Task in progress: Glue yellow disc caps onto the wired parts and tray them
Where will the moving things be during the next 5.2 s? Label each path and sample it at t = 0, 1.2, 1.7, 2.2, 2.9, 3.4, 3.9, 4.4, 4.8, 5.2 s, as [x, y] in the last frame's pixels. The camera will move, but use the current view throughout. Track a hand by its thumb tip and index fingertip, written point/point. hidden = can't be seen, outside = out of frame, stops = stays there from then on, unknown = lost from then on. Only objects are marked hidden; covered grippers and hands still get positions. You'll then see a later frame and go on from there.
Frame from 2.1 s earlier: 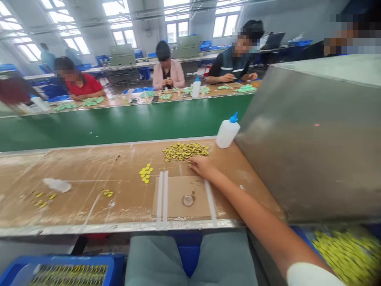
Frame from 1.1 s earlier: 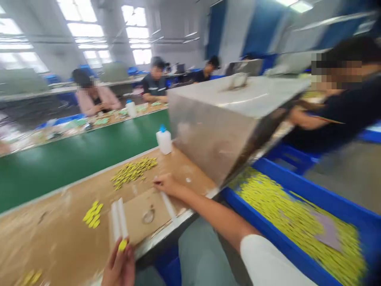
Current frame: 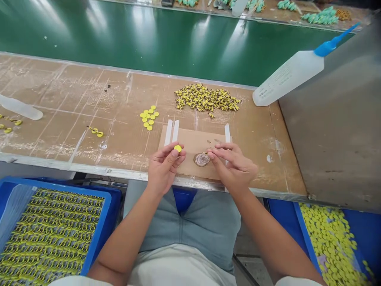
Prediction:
yellow disc cap: [178, 149] [178, 149] [178, 149] [178, 149] [178, 149] [177, 149] [182, 160] [189, 170] stops
yellow and black wired part: [207, 153] [209, 152] [206, 154] [206, 153] [203, 155] [204, 155] [219, 158] [196, 168] [193, 168] [193, 169]
left hand: [179, 151]/[177, 144] [179, 152]/[177, 144] [178, 152]/[177, 144] [178, 152]/[178, 144] [177, 152]/[177, 144] [177, 152]/[177, 144] [180, 161]/[181, 153] [186, 169]/[192, 161] stops
right hand: [210, 155]/[213, 151] [213, 156]/[217, 153] [211, 156]/[212, 154] [209, 157]/[208, 155] [207, 157]/[203, 155] [208, 156]/[206, 155] [222, 158]/[232, 148] [202, 171]/[208, 165] [200, 171]/[205, 165] [200, 172]/[204, 166]

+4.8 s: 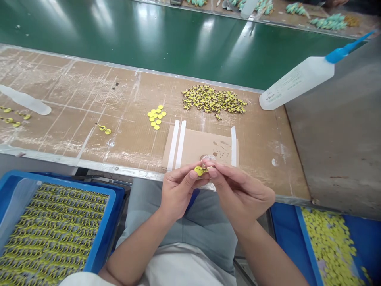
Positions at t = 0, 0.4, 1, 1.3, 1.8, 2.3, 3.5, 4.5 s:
yellow disc cap: [198, 170] [199, 171] [199, 172] [198, 172] [192, 179] hidden hidden hidden
yellow and black wired part: [205, 169] [204, 170] [204, 171] [201, 171] [196, 177] [169, 266] hidden hidden
left hand: [196, 170]/[201, 162] [197, 171]/[201, 163] [198, 172]/[200, 165] [198, 173]/[198, 165] [193, 180]/[192, 170] unknown
right hand: [210, 172]/[217, 167] [210, 173]/[217, 168] [208, 174]/[216, 170] [207, 175]/[212, 170] [202, 178]/[208, 171] unknown

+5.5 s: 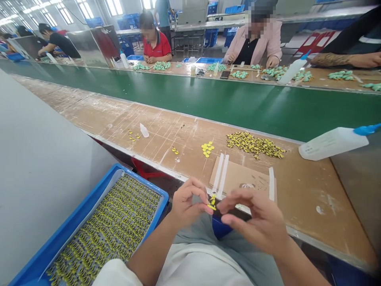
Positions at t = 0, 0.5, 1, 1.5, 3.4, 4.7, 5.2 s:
yellow disc cap: [212, 207] [193, 210] [186, 205] [181, 195] [180, 155] stops
yellow and black wired part: [213, 200] [192, 204] [185, 199] [181, 189] [178, 152] stops
yellow disc cap: [207, 156] [207, 156] [207, 156] [207, 156] [208, 153] [229, 211] [221, 223]
left hand: [215, 214]/[207, 205] [196, 213]/[191, 207] [189, 208]/[184, 204] [184, 199]/[171, 181] [141, 172]/[137, 165] [231, 213]/[220, 198] [222, 231]/[216, 212]
right hand: [222, 213]/[224, 198] [191, 203]/[190, 198] [184, 201]/[185, 199] [182, 192]/[182, 186] [206, 155]/[210, 153] [240, 217]/[236, 216] unknown

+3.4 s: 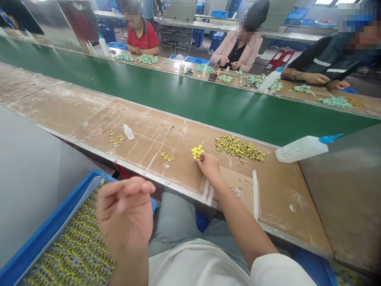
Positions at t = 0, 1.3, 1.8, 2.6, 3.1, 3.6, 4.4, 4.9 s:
yellow disc cap: [198, 157] [243, 243] [218, 258] [202, 234] [204, 225] [202, 219] [206, 222] [218, 210]
yellow and black wired part: hidden hidden hidden hidden [216, 149] [222, 155] [245, 162] [258, 194]
left hand: [127, 200]/[121, 189] [228, 230]/[215, 212] [219, 250]/[209, 224] [198, 231]/[194, 219] [199, 225]/[193, 219] [197, 221]/[191, 213] [199, 223]/[194, 214] [208, 209]/[201, 200]
right hand: [196, 159]/[199, 157] [236, 232]/[236, 237] unknown

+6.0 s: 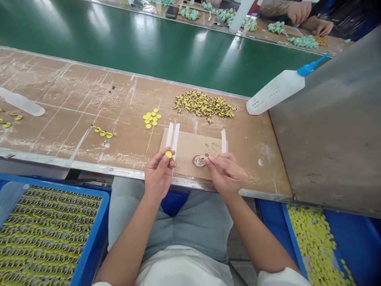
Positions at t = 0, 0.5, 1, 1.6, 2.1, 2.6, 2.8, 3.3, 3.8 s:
yellow disc cap: [168, 154] [169, 154] [169, 154] [171, 159] [184, 176] [182, 176] [183, 177] [184, 179] [183, 180]
yellow and black wired part: [204, 159] [205, 160] [204, 159] [216, 158] [199, 176] [190, 177] [189, 177] [189, 179] [187, 181]
left hand: [169, 157]/[167, 149] [168, 157]/[167, 149] [168, 157]/[168, 149] [169, 161]/[170, 153] [183, 178]/[182, 169] [183, 180]/[180, 170] [183, 181]/[181, 171] [185, 183]/[181, 172] [185, 184]/[181, 174]
right hand: [207, 160]/[208, 161] [209, 161]/[211, 160] [207, 161]/[207, 159] [219, 158]/[222, 151] [203, 179]/[207, 175] [196, 180]/[199, 177] [195, 181]/[198, 178] [195, 181]/[196, 181] [193, 181]/[195, 182]

